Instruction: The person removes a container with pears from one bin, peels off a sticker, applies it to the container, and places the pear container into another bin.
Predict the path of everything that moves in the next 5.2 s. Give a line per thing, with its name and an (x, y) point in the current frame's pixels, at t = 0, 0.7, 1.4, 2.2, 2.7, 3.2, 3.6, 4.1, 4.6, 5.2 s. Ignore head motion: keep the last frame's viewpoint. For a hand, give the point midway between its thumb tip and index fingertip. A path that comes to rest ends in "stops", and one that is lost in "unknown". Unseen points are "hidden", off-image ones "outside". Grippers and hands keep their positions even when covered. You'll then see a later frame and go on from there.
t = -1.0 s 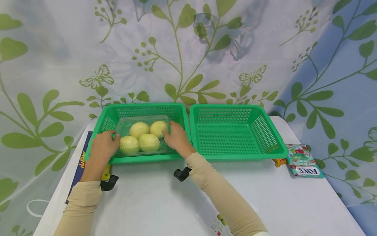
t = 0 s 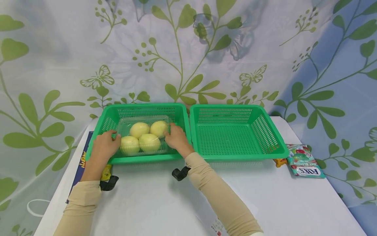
right hand: (169, 127) (169, 127) (170, 127) (171, 126) (173, 124) (173, 124) (174, 122) (179, 122) stops

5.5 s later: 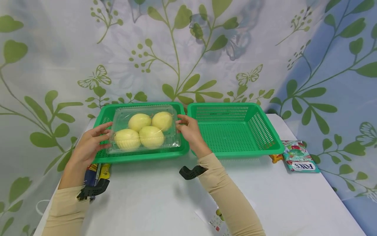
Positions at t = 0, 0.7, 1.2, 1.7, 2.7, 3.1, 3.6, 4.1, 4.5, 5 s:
clear plastic container of pears: (144, 129) (145, 130) (147, 132) (149, 134) (154, 154) (157, 164) (160, 178) (161, 191) stops
left hand: (113, 127) (112, 128) (113, 130) (113, 133) (113, 152) (115, 161) (118, 175) (122, 188) (126, 191) (128, 191)
right hand: (179, 120) (182, 119) (186, 121) (190, 122) (200, 140) (202, 149) (205, 162) (204, 173) (200, 181) (197, 180)

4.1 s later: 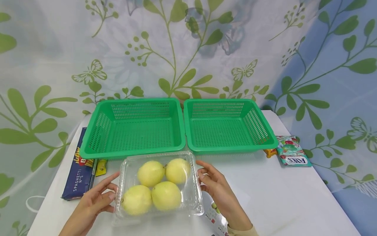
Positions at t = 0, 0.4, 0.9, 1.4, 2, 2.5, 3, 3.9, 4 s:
pear label sticker: hidden (219, 185) (219, 185) (219, 185) (219, 185) (219, 185) (217, 188) (216, 194) (216, 194)
white sticker backing sheet: (219, 203) (219, 203) (219, 203) (219, 203) (219, 203) (219, 203) (219, 206) (218, 211) (218, 211)
left hand: (119, 184) (124, 187) (125, 187) (129, 179) (129, 180) unknown
right hand: (200, 168) (196, 176) (193, 175) (195, 169) (195, 169) (215, 168) (223, 179) (221, 187) (221, 187)

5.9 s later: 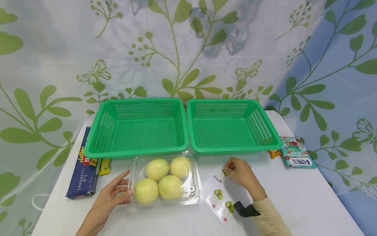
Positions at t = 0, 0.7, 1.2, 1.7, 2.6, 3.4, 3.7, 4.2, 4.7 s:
pear label sticker: (223, 175) (219, 168) (200, 168) (175, 171) (167, 175) stops
left hand: (133, 179) (133, 180) (132, 179) (161, 184) (165, 187) (165, 185) (165, 187) (164, 192) (166, 178)
right hand: (228, 171) (219, 163) (201, 158) (176, 164) (166, 166) (166, 166) (166, 166) (166, 166) (168, 171)

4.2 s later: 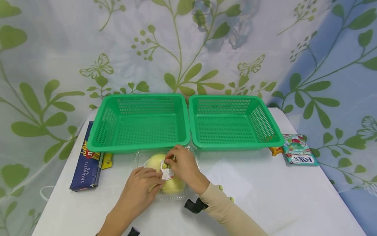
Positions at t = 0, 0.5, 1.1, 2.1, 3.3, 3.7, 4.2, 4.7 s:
clear plastic container of pears: (166, 174) (166, 174) (166, 174) (166, 174) (166, 179) (166, 179) (170, 180) (173, 181)
pear label sticker: (167, 171) (167, 172) (167, 172) (168, 176) (168, 175) (168, 175) (172, 176) (175, 177)
left hand: (165, 186) (168, 173) (168, 170) (165, 176) (134, 172) (134, 172) (136, 175) (138, 176)
right hand: (167, 161) (170, 167) (171, 169) (174, 175) (200, 167) (200, 167) (206, 167) (211, 168)

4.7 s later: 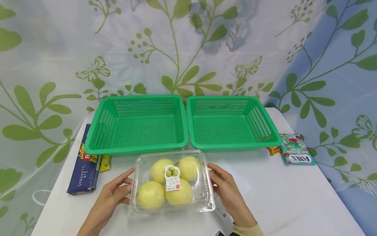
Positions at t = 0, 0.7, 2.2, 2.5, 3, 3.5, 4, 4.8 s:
clear plastic container of pears: (171, 183) (180, 173) (199, 147) (200, 144) (207, 132) (213, 127) (221, 121) (225, 116)
pear label sticker: (173, 178) (182, 168) (201, 141) (202, 138) (209, 126) (215, 121) (223, 115) (227, 110)
left hand: (136, 178) (138, 168) (162, 144) (162, 139) (174, 128) (180, 122) (190, 114) (199, 110)
right hand: (209, 168) (219, 158) (238, 134) (238, 130) (242, 121) (247, 116) (255, 110) (258, 106)

